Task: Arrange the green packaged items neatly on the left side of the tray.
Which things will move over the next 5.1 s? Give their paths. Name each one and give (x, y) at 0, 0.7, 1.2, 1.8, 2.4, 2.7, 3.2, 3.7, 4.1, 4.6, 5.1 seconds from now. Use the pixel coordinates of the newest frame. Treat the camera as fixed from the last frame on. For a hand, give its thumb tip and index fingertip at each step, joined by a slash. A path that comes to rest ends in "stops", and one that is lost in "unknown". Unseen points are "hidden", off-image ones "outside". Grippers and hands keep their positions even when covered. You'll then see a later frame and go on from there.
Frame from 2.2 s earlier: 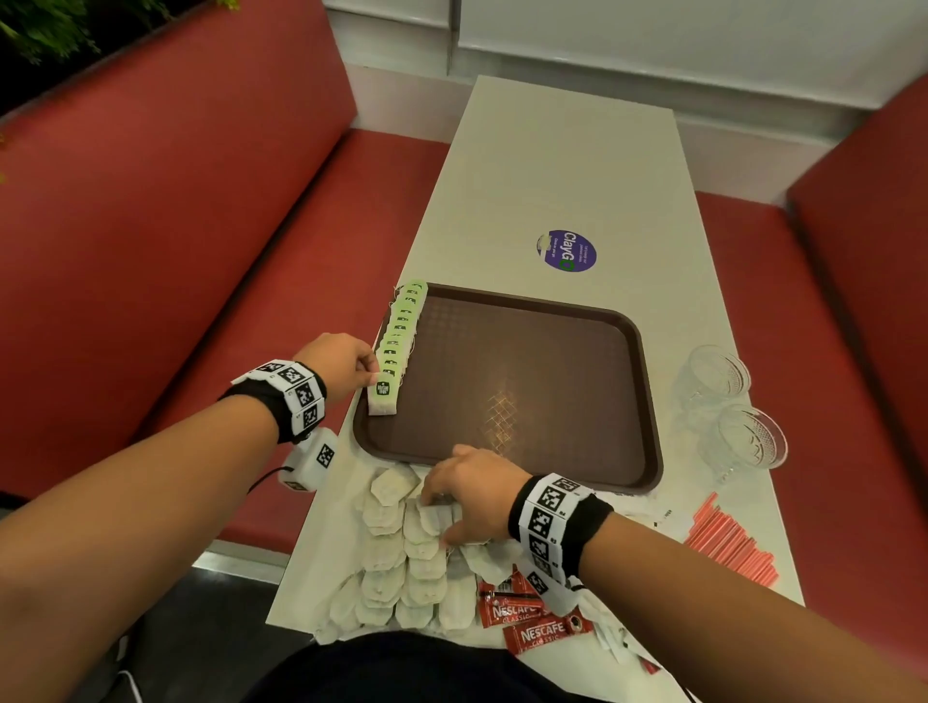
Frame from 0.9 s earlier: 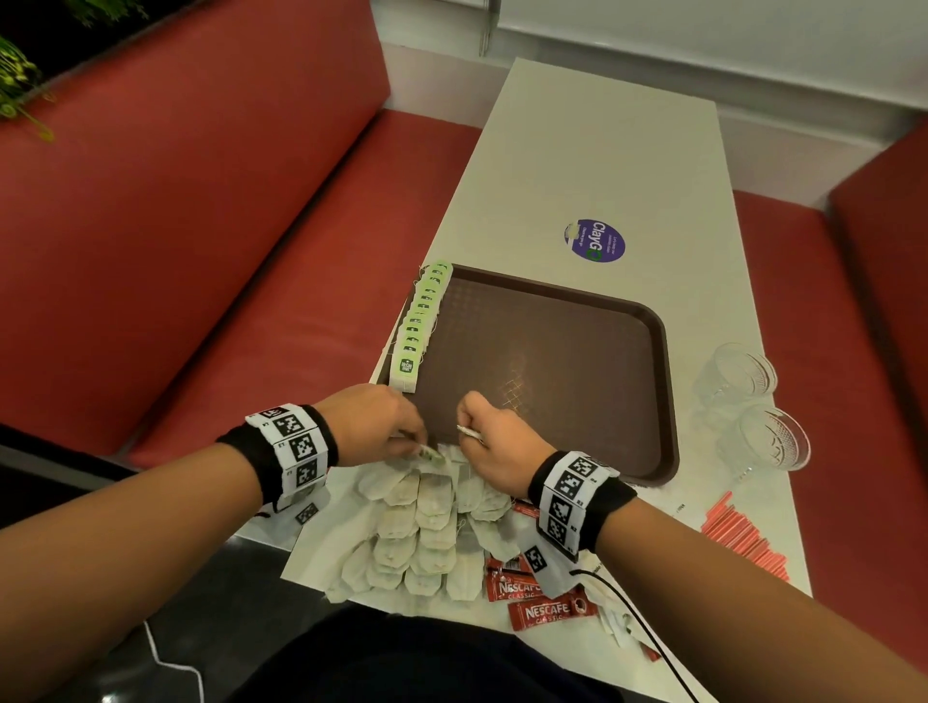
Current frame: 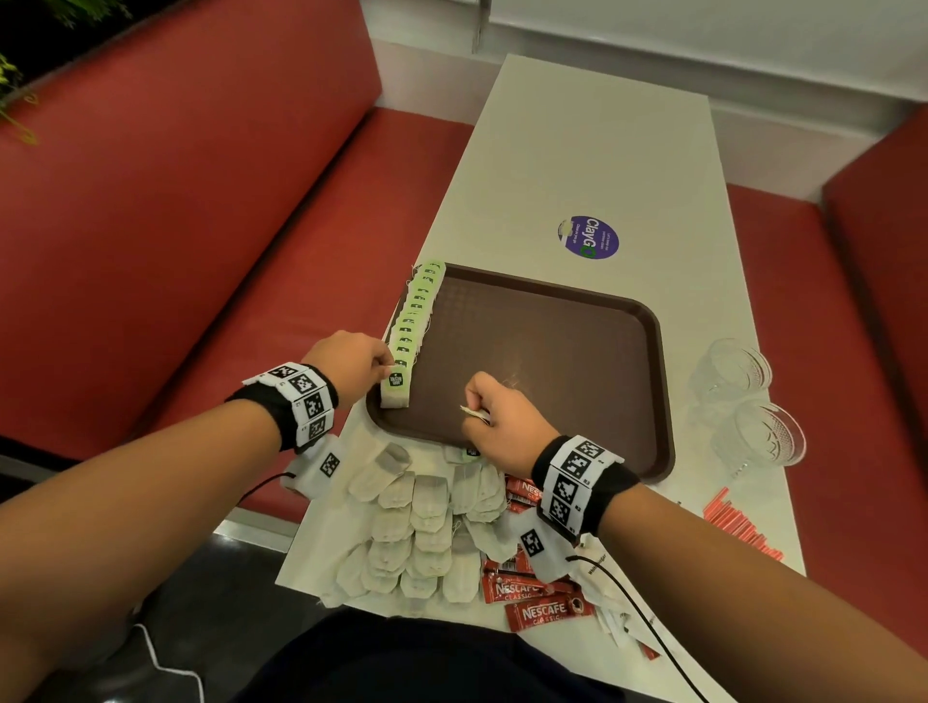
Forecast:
green-tagged tea bag: (476, 415) (459, 409) (456, 398) (392, 388) (392, 390) (392, 391) (392, 391) hidden hidden hidden hidden
green-tagged tea bag: hidden hidden hidden hidden (457, 466) (459, 449) (466, 445) (466, 430) (465, 434) (468, 425) (456, 423)
green-tagged tea bag: (380, 473) (380, 473) (380, 473) (380, 473) (380, 473) (377, 471) (392, 467) (434, 421) (395, 383) (398, 394) (403, 396)
left hand: (388, 366)/(386, 369) (420, 389)/(409, 373) (452, 383)/(448, 385) (388, 369)/(386, 368) (406, 419)/(401, 407) (376, 515)/(378, 475) (397, 469)/(401, 461) (437, 426)/(438, 420) (393, 359)/(399, 358) (398, 394)/(393, 372) (409, 404)/(393, 397)
right hand: (470, 420)/(478, 412) (448, 412)/(455, 414) (444, 414)/(461, 411) (453, 509)/(464, 496) (446, 460)/(462, 462) (464, 435)/(444, 443) (434, 450)/(447, 452) (438, 435)/(451, 442) (471, 423)/(463, 435) (468, 430)/(453, 415) (456, 414)/(456, 415)

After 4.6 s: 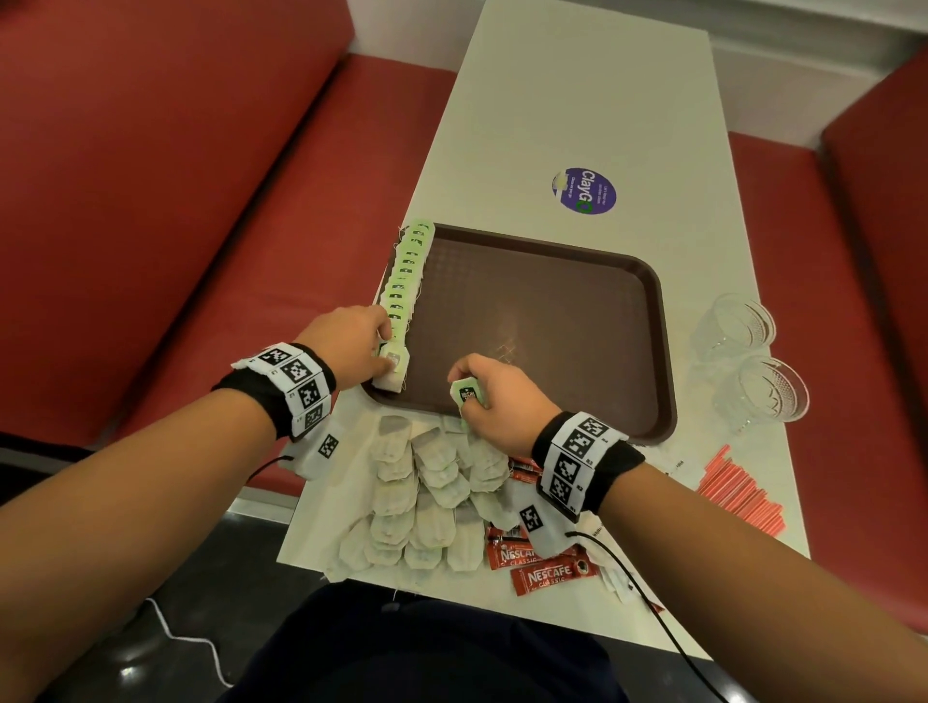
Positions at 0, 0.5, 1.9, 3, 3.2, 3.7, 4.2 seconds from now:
green-tagged tea bag: (467, 394) (454, 393) (408, 366) hidden hidden (407, 354) (407, 354)
green-tagged tea bag: hidden hidden (488, 465) (497, 408) (491, 383) (486, 338) (495, 314)
green-tagged tea bag: hidden hidden hidden (442, 417) (452, 392) (454, 332) (445, 253)
left hand: (391, 365)/(385, 342) (403, 375)/(387, 368) (424, 383)/(396, 367) (441, 399)/(439, 400) (447, 376)/(451, 377) (451, 312)/(454, 316) (441, 246)/(442, 244)
right hand: (467, 399)/(451, 384) (454, 384)/(453, 385) (482, 479)/(478, 452) (489, 416)/(490, 423) (474, 393)/(480, 380) (456, 353)/(458, 350) (480, 323)/(487, 305)

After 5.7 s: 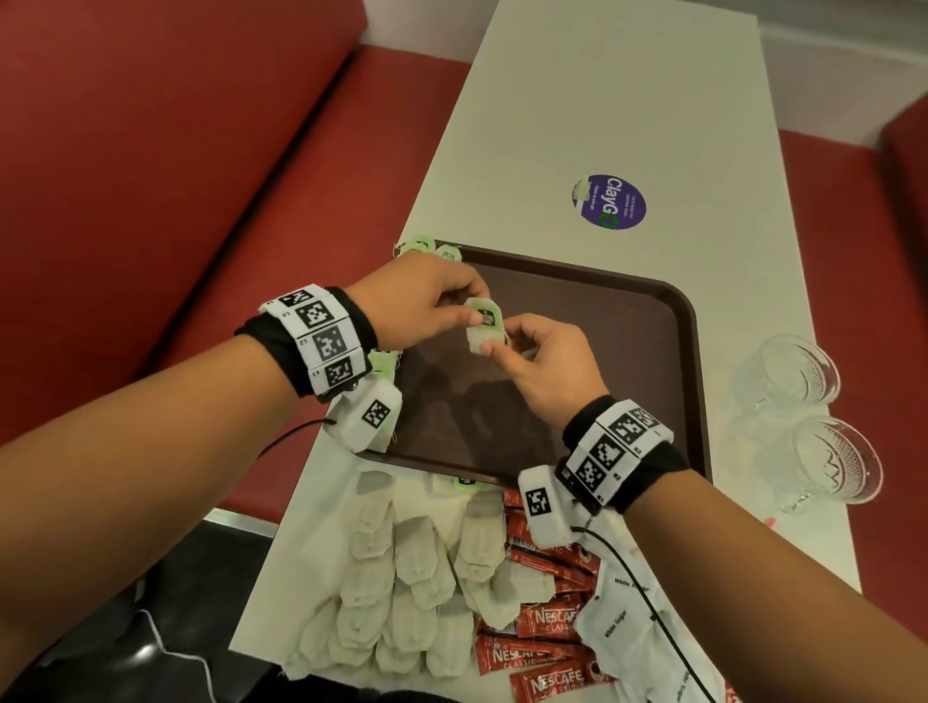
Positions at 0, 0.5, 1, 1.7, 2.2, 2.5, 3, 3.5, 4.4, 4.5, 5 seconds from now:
green-tagged tea bag: (484, 325) (441, 271) (454, 266) (445, 269) (445, 269) (445, 269) (445, 269) (445, 269) hidden hidden hidden
green-tagged tea bag: (483, 520) (483, 531) (471, 527) (488, 489) (531, 463) (528, 433) (521, 379) (528, 348) (516, 350) (512, 344) (490, 323)
green-tagged tea bag: hidden hidden hidden hidden hidden (487, 434) (484, 374) (445, 291) hidden hidden hidden
left hand: (479, 319)/(484, 312) (437, 258)/(440, 248) (455, 282)/(449, 271) (419, 495)/(440, 487) (441, 501)/(440, 505) (462, 459)/(448, 467) (480, 381)/(476, 373) (448, 285)/(438, 281) (489, 272)/(476, 273) (515, 310)/(499, 306) (479, 303)/(477, 302)
right hand: (483, 343)/(488, 335) (495, 541)/(456, 500) (483, 522)/(466, 518) (495, 491)/(502, 490) (514, 465)/(515, 466) (485, 428)/(498, 466) (477, 391)/(482, 384) (511, 358)/(516, 339) (503, 350)/(507, 353) (504, 344)/(510, 348) (481, 374)/(498, 351)

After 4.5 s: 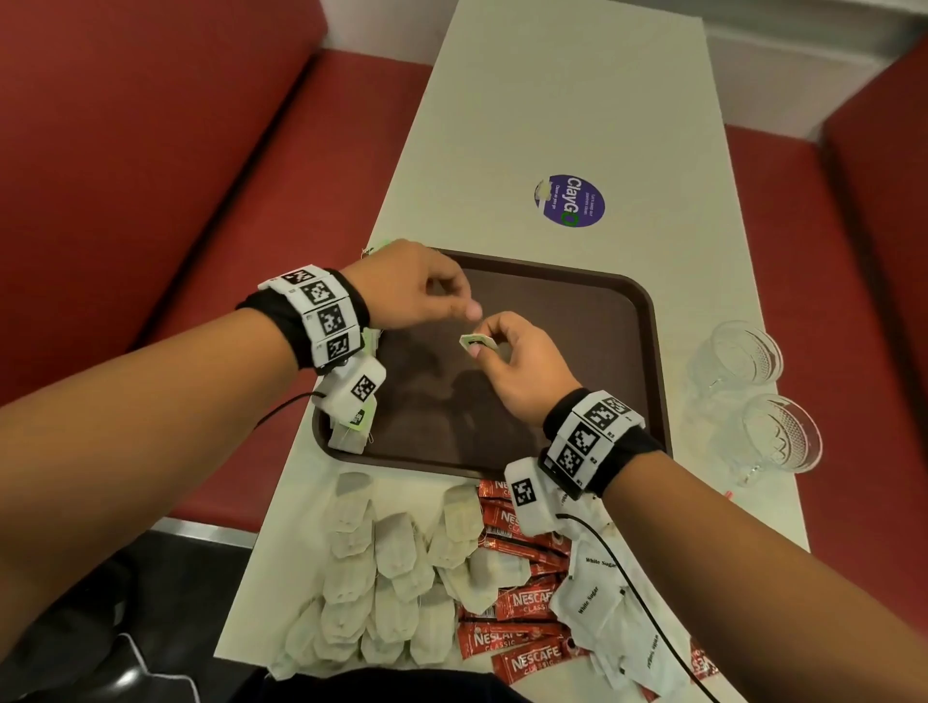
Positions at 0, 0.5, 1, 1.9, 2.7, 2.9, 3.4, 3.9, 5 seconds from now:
green-tagged tea bag: (478, 342) (456, 323) (406, 288) (405, 298) (405, 298) (405, 298) (405, 298) hidden hidden
green-tagged tea bag: (463, 512) (463, 512) (464, 514) (496, 453) (499, 458) (493, 429) (488, 388) (501, 392) (492, 359)
green-tagged tea bag: hidden hidden hidden (453, 540) (464, 471) (454, 437) (417, 318) (406, 299) hidden
left hand: (479, 309)/(465, 305) (446, 304)/(444, 303) (401, 267)/(402, 268) (447, 437)/(445, 435) (475, 452)/(473, 453) (463, 418)/(462, 417) (412, 325)/(396, 326) (404, 303)/(387, 276) (489, 362)/(483, 351)
right hand: (472, 342)/(478, 345) (451, 372)/(467, 349) (473, 548)/(448, 498) (492, 460)/(499, 475) (467, 474)/(480, 472) (456, 441)/(479, 448) (463, 387)/(465, 373) (477, 390)/(481, 389) (472, 360)/(477, 366)

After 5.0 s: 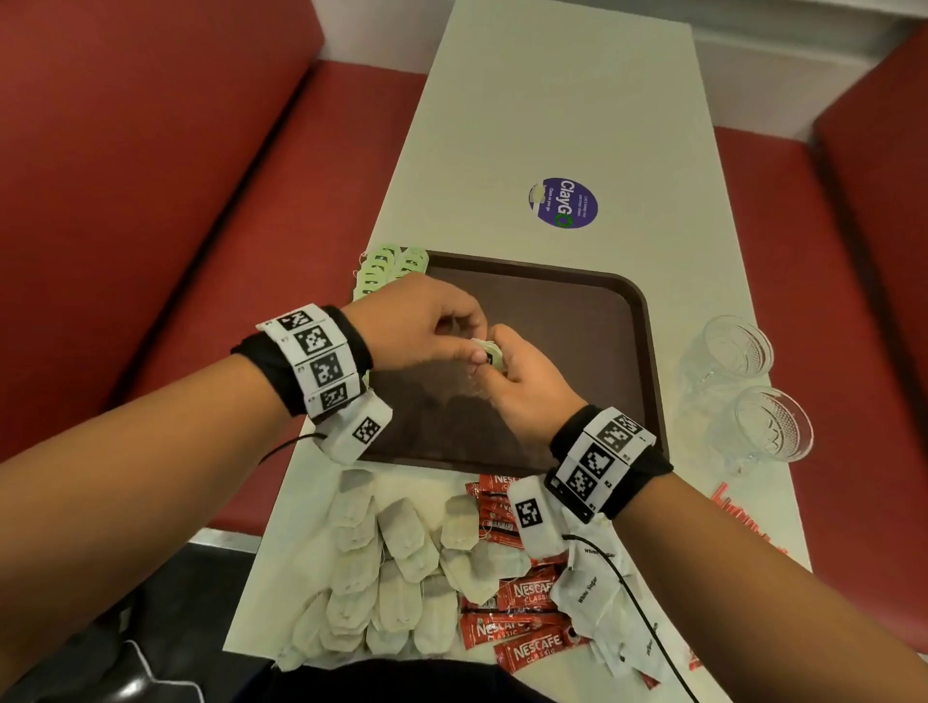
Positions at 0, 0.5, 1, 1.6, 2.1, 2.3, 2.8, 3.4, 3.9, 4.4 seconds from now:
green-tagged tea bag: (489, 354) (401, 318) (397, 310) (391, 317) (385, 325) (385, 325) (385, 325) hidden hidden hidden
green-tagged tea bag: (460, 522) (460, 522) (457, 505) (451, 487) (466, 482) (485, 465) (466, 459) (474, 386) (474, 395) (480, 389)
green-tagged tea bag: (402, 528) (402, 528) (402, 528) (402, 528) (415, 534) (413, 529) (427, 453) (395, 326) (398, 320) hidden
left hand: (486, 358)/(480, 347) (396, 310)/(396, 307) (393, 291)/(387, 285) (421, 301)/(400, 302) (420, 566)/(387, 523) (410, 556)/(393, 522) (424, 441)/(422, 442) (385, 332)/(381, 321) (392, 307)/(390, 292) (479, 328)/(463, 330)
right hand: (469, 357)/(475, 362) (448, 506)/(449, 464) (445, 534)/(448, 519) (451, 475)/(460, 475) (458, 449)/(475, 464) (462, 453)/(486, 467) (425, 465)/(445, 474) (455, 391)/(460, 379) (465, 392)/(471, 401) (465, 386)/(473, 385)

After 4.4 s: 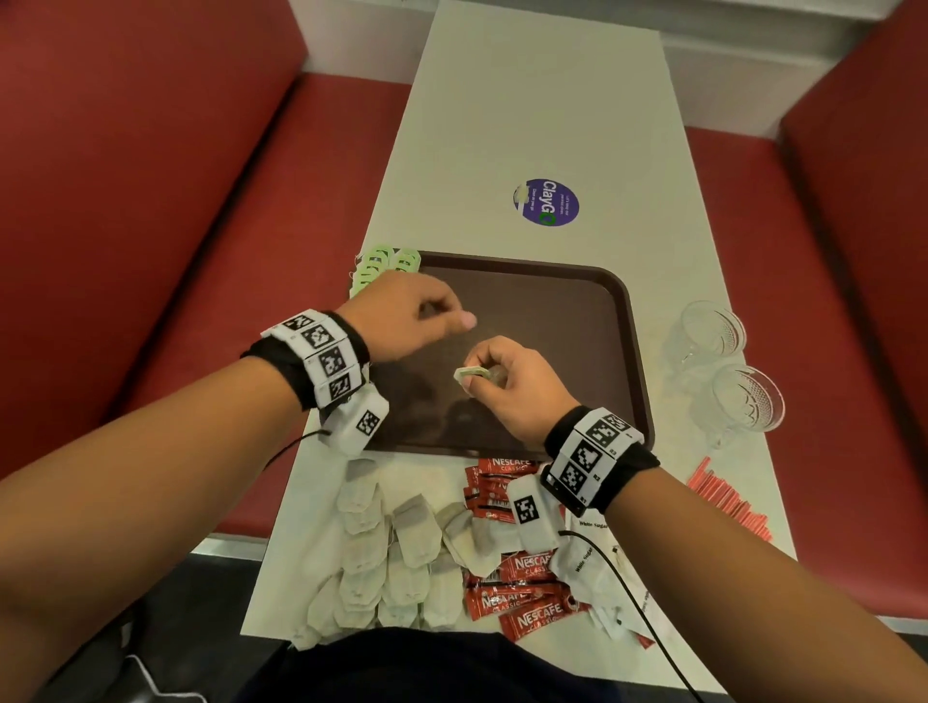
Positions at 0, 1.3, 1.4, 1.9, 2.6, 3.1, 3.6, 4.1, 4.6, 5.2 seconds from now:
green-tagged tea bag: (476, 375) (389, 340) (390, 328) (388, 327) (384, 325) (384, 325) (384, 325) (384, 325) hidden hidden
green-tagged tea bag: (416, 530) (416, 530) (416, 530) (411, 530) (413, 508) (425, 487) (436, 424) (470, 406) (477, 393) (452, 391)
green-tagged tea bag: (358, 486) (358, 486) (358, 486) (358, 486) (358, 486) (365, 484) (402, 418) (424, 377) (390, 333) hidden
left hand: (472, 319)/(458, 322) (373, 328)/(371, 327) (372, 312)/(371, 315) (413, 325)/(387, 320) (377, 450)/(375, 450) (355, 498)/(356, 487) (406, 406)/(411, 406) (415, 381)/(409, 380) (384, 340)/(372, 311) (422, 345)/(416, 343)
right hand: (461, 374)/(469, 373) (430, 565)/(403, 514) (429, 563)/(404, 514) (407, 570)/(397, 518) (423, 511)/(401, 498) (416, 499)/(420, 490) (402, 433)/(414, 418) (436, 411)/(447, 391) (469, 403)/(477, 404) (448, 397)/(448, 399)

